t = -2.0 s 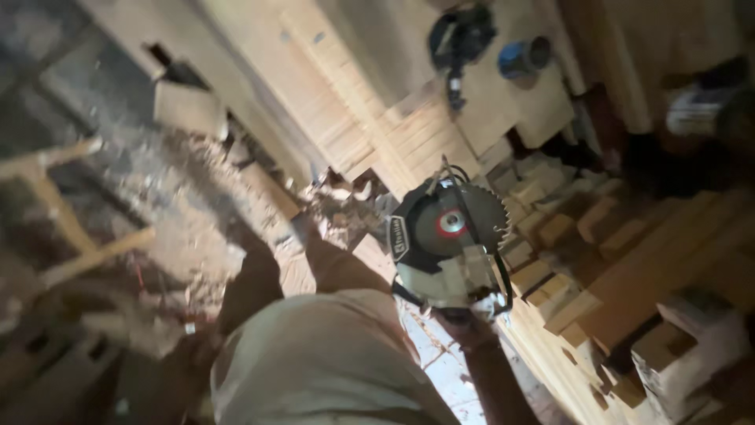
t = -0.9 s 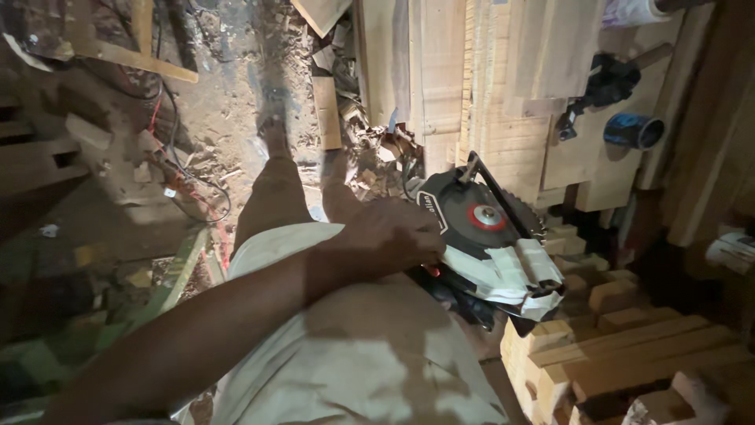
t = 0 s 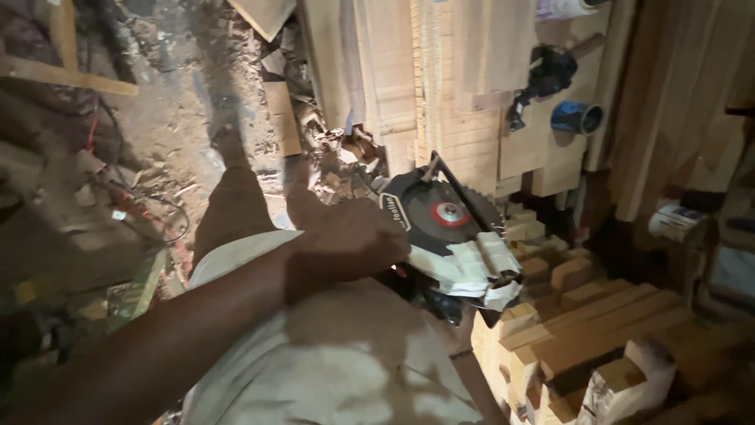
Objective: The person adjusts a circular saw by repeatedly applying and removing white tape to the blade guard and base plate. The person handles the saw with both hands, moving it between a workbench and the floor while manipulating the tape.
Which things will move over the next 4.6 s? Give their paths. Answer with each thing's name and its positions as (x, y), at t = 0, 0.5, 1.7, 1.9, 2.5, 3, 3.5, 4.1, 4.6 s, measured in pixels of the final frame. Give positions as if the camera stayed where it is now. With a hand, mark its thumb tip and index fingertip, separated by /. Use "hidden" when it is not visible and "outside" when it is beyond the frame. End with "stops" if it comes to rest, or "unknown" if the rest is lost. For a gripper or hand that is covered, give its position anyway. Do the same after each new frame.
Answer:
large black and orange circular saw: (448, 241) (446, 237) (447, 235) (447, 235) (444, 232) (440, 230) (438, 231) (436, 231) (458, 194)
left hand: (395, 255)/(387, 254) (385, 260)/(384, 254) (401, 249)/(388, 247) (401, 256)/(391, 252) (398, 252)/(394, 247) (401, 252)/(401, 242) (389, 243)/(385, 241) (394, 237)/(404, 231) (427, 201)/(432, 193)
right hand: (470, 289)/(438, 279) (469, 283)/(416, 267) (467, 279)/(431, 264) (467, 280)/(431, 267) (461, 285)/(442, 278) (464, 276)/(437, 259) (465, 278)/(431, 262) (465, 279)/(433, 264) (467, 252)/(428, 238)

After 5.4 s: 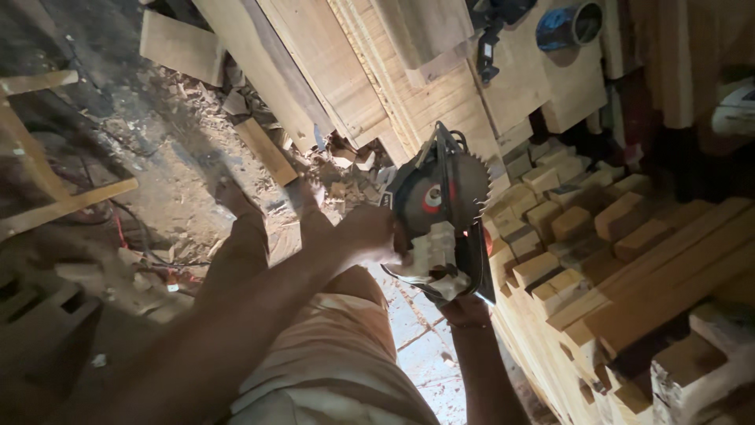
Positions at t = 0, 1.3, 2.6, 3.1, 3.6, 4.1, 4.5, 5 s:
large black and orange circular saw: (436, 220) (440, 210) (477, 128) (458, 146) hidden hidden hidden hidden
strip of white tape: hidden hidden hidden (185, 304) outside outside outside outside
left hand: (393, 260)/(397, 250) (350, 213)/(352, 221) (188, 290)/(199, 277) (145, 306)/(187, 285) outside outside outside outside
right hand: (465, 270)/(449, 261) (461, 252)/(438, 234) (458, 128)/(459, 126) (361, 193)/(360, 185) outside outside outside outside

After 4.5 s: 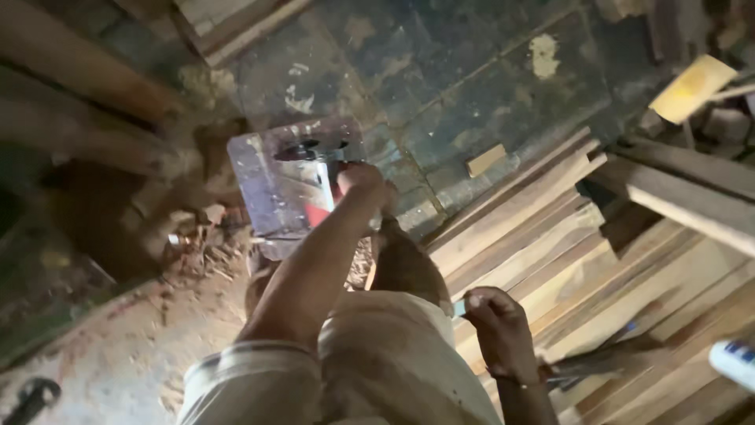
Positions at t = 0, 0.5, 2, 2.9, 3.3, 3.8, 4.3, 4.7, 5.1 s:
small red and grey circular saw: (321, 183) (316, 150) (283, 184) stops
strip of white tape: (460, 308) (487, 227) (365, 253) (318, 191) stops
left hand: (380, 193)/(369, 176) (339, 201)/(342, 182) (349, 261)/(342, 240) (309, 187)/(296, 182) (310, 185)/(303, 181) stops
right hand: (472, 300)/(468, 297) (500, 214)/(496, 221) (373, 241)/(368, 239) (331, 191)/(326, 189) (326, 188)/(321, 189) (329, 188)/(324, 189) (325, 187)/(321, 189) (321, 187)/(317, 188) (328, 190)/(323, 193)

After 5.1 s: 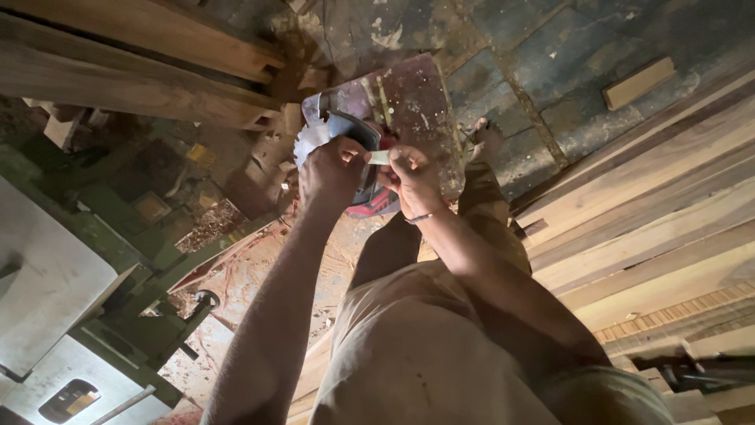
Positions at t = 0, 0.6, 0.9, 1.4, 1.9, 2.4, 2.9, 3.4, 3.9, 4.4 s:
small red and grey circular saw: (343, 148) (343, 148) (346, 150) (349, 147) (351, 146) (347, 143) (362, 174) (379, 187) (398, 292) hidden
strip of white tape: (379, 157) (375, 156) (373, 156) (368, 157) (364, 155) (364, 151) (366, 154) (378, 175) hidden hidden
left hand: (365, 153)/(358, 149) (364, 153)/(356, 148) (367, 157)/(340, 147) (352, 151)/(343, 152) (354, 153)/(343, 152) (353, 162)/(353, 153) (354, 196)/(359, 168) (360, 208)/(372, 186) (414, 315)/(430, 302) (315, 350)/(319, 335)
right hand: (392, 152)/(389, 154) (388, 150)/(385, 154) (383, 151)/(382, 148) (386, 145)/(388, 147) (377, 152)/(379, 153) (378, 159)/(376, 149) (419, 205)/(425, 189) outside/(407, 423) (366, 420)/(368, 417) outside

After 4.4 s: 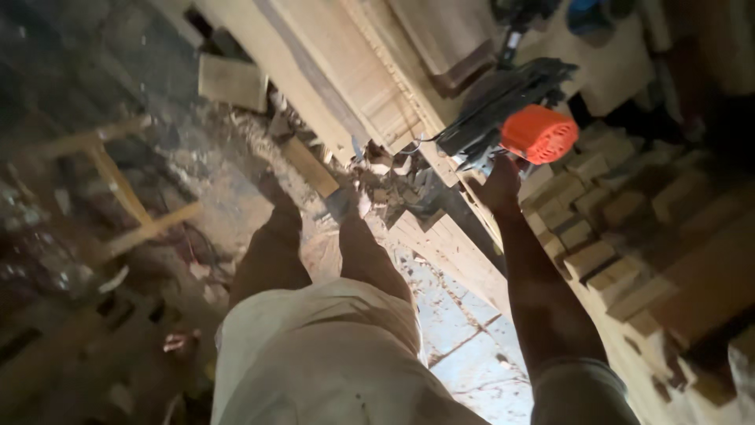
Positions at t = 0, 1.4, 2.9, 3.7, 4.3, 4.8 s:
large black and orange circular saw: (513, 118) (552, 125) stops
strip of white tape: hidden hidden hidden (510, 161) (510, 165) (500, 172)
left hand: (198, 333)/(186, 325) (528, 115)/(516, 89) (505, 134)/(503, 132) (503, 142)/(502, 136) (495, 154)/(498, 148) (489, 182)/(489, 178)
right hand: (475, 177)/(487, 158) (501, 146)/(496, 134) (524, 199)/(529, 192) (520, 176)/(525, 165) (511, 168)/(517, 155) (510, 169)/(517, 154)

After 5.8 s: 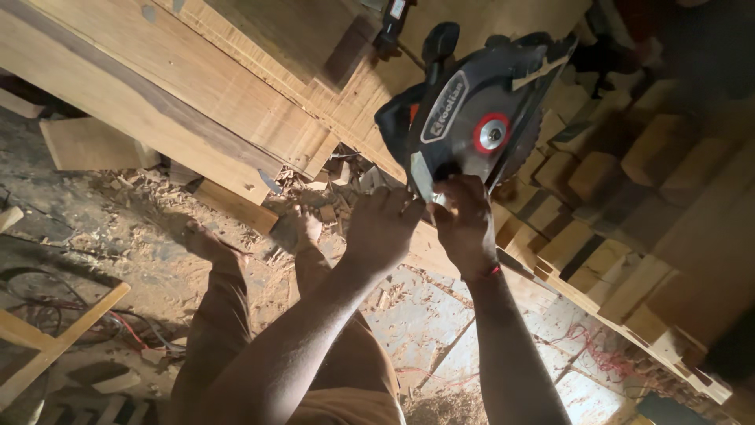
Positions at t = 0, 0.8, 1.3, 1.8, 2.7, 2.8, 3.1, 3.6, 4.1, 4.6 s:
strip of white tape: (434, 205) (431, 200) (438, 203) (329, 393) outside outside outside outside outside outside
left hand: (408, 216)/(417, 203) (414, 210)/(415, 211) (323, 244)/(333, 234) (305, 394)/(340, 365) outside outside outside outside outside outside
right hand: (431, 205)/(437, 187) (432, 203)/(440, 185) (433, 208)/(439, 193) outside/(347, 379) outside outside outside outside outside outside

